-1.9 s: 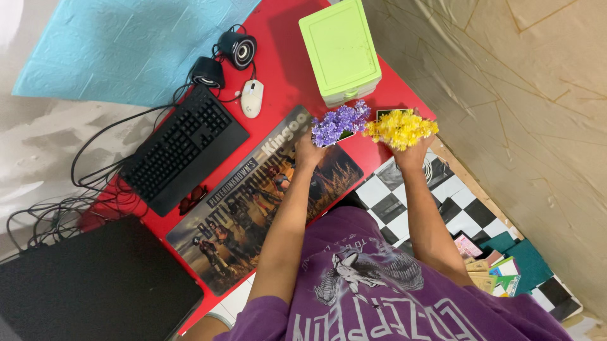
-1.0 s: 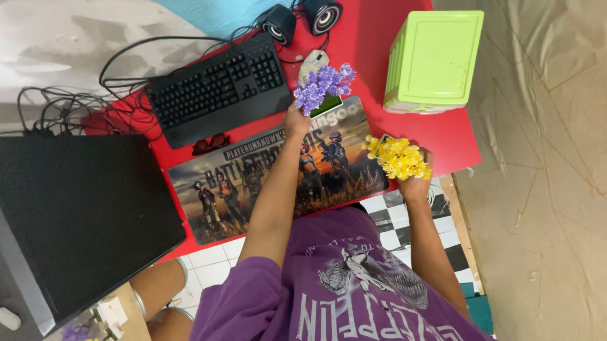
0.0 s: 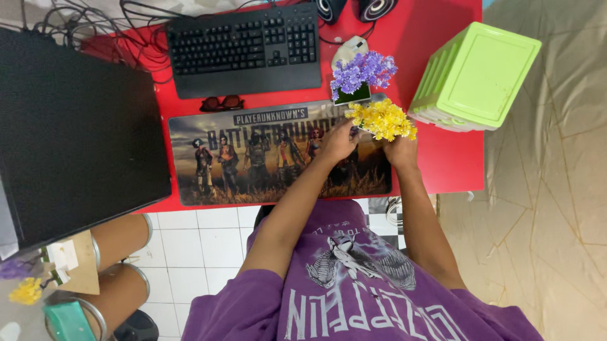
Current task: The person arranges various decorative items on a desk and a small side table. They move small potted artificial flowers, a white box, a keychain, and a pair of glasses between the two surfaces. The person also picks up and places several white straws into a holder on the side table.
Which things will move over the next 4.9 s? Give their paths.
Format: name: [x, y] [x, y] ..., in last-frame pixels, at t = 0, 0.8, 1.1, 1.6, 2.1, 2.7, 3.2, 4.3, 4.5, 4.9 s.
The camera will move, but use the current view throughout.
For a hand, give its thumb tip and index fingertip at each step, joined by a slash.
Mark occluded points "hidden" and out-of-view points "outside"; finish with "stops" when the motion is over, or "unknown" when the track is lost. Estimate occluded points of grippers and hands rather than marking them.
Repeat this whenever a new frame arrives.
left hand: [360, 133]/[355, 120] [366, 138]/[363, 114] [367, 138]/[361, 113] [359, 139]/[353, 117] [359, 143]/[354, 127] [358, 143]/[353, 127] [352, 145]/[343, 128] [347, 145]/[340, 131] stops
right hand: [383, 135]/[393, 119] [379, 140]/[391, 126] [376, 140]/[390, 126] [380, 143]/[405, 118] [380, 143]/[393, 117] [375, 133]/[385, 113] [406, 143]/[417, 130] [443, 116]/[458, 116] [442, 120]/[455, 120] [446, 138]/[457, 136]

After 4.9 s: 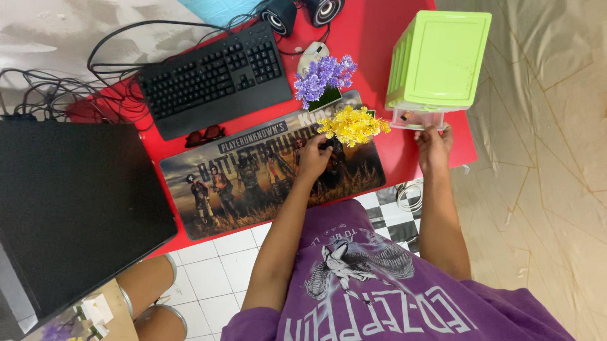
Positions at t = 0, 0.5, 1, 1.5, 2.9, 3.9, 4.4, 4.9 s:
purple artificial flowers in white pot: [324, 82] [324, 82] [324, 82] [324, 82] [305, 79] [351, 96] [322, 82] [310, 69]
yellow artificial flowers in white pot: [354, 126] [354, 126] [354, 126] [354, 126] [348, 98] [382, 23] [373, 23] [373, 23]
lime green mini drawer unit: [439, 64] [445, 70] [442, 70] [441, 82] [443, 103] stops
left hand: [331, 147]/[324, 136] [329, 148]/[325, 136] [323, 146]/[319, 134] [359, 145]/[362, 134] [292, 109]/[292, 106] [325, 120]/[322, 116] [304, 108]/[303, 106] [298, 104]/[297, 102]
right hand: [428, 125]/[439, 121] [436, 128]/[453, 118] [429, 119]/[458, 106] [426, 125]/[454, 118] [352, 122]/[358, 121] [383, 59]/[389, 47] [376, 80]/[386, 64] [370, 81]/[378, 62]

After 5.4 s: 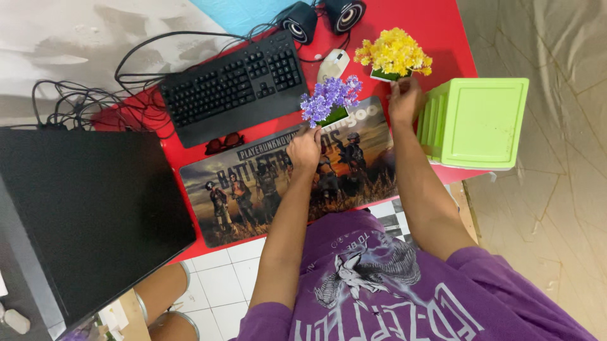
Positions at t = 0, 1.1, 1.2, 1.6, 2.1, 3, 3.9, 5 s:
purple artificial flowers in white pot: [331, 102] [292, 141] [292, 141] [292, 141] [292, 141] [292, 141] [300, 78] [219, 102]
yellow artificial flowers in white pot: [393, 57] [392, 44] stops
left hand: [318, 131]/[318, 128] [312, 201]/[313, 192] [310, 211]/[311, 202] [282, 247]/[289, 236] [255, 277]/[262, 265] [267, 228]/[269, 216] [296, 115]/[277, 98] [236, 132]/[230, 131]
right hand: [393, 81]/[397, 82] [347, 198]/[348, 194] [342, 209]/[341, 203] [315, 232]/[311, 231] [290, 261]/[287, 258] [339, 160]/[345, 153] [325, 94]/[329, 89] [303, 91]/[299, 85]

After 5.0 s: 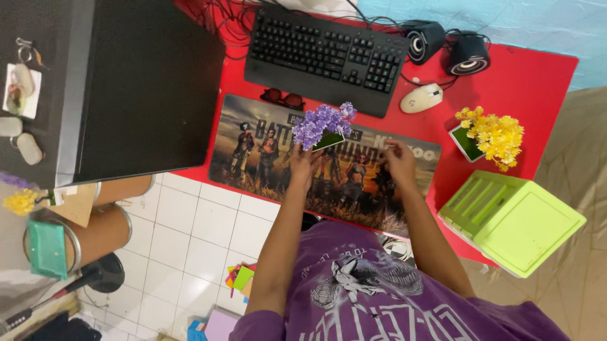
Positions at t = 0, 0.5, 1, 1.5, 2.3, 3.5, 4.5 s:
purple artificial flowers in white pot: [324, 128] [233, 125] [202, 119] [197, 115] [251, 131] [343, 156] [522, 132]
yellow artificial flowers in white pot: [488, 137] [488, 137] [488, 137] [479, 132] [482, 118] [518, 85] [558, 53]
left hand: [310, 149]/[302, 142] [247, 145]/[244, 140] [216, 140]/[211, 135] [214, 136]/[207, 135] [249, 147]/[248, 144] [318, 165]/[318, 160] [473, 130]/[473, 126]
right hand: [389, 150]/[388, 143] [439, 159]/[459, 153] [454, 153]/[471, 150] [451, 149]/[463, 152] [459, 139]/[461, 141] [494, 113]/[499, 116] [415, 225]/[414, 221]

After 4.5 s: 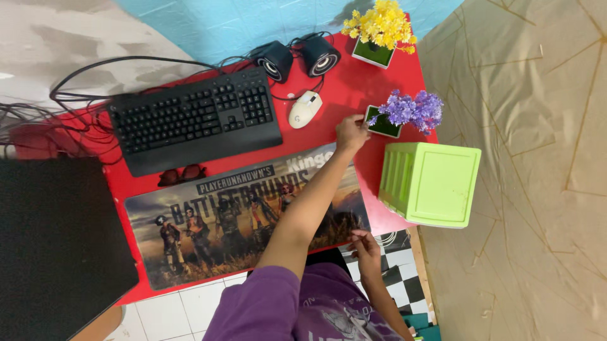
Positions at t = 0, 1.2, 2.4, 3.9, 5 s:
purple artificial flowers in white pot: [404, 114] [431, 120] hidden hidden hidden
left hand: [367, 122]/[366, 117] [315, 203]/[312, 193] [83, 335]/[78, 316] outside outside
right hand: [354, 238]/[352, 234] [332, 229]/[330, 223] [118, 310]/[121, 299] outside outside

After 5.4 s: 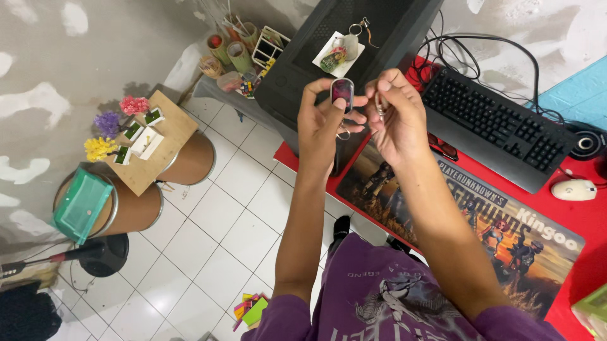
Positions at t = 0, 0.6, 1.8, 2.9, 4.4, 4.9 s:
dark purple picture keychain: [341, 94] [358, 139] hidden [303, 167] [85, 203] [58, 146]
red and white picture keychain: [380, 104] [412, 119] hidden [355, 135] [99, 170] [82, 114]
left hand: [343, 99]/[339, 87] [349, 107]/[355, 134] [371, 131]/[398, 129] [277, 155]/[298, 156] [44, 219]/[57, 206] [26, 149]/[42, 153]
right hand: [383, 82]/[384, 79] [410, 81]/[401, 92] [373, 130]/[378, 131] [354, 141]/[353, 136] [56, 190]/[54, 181] [48, 122]/[50, 118]

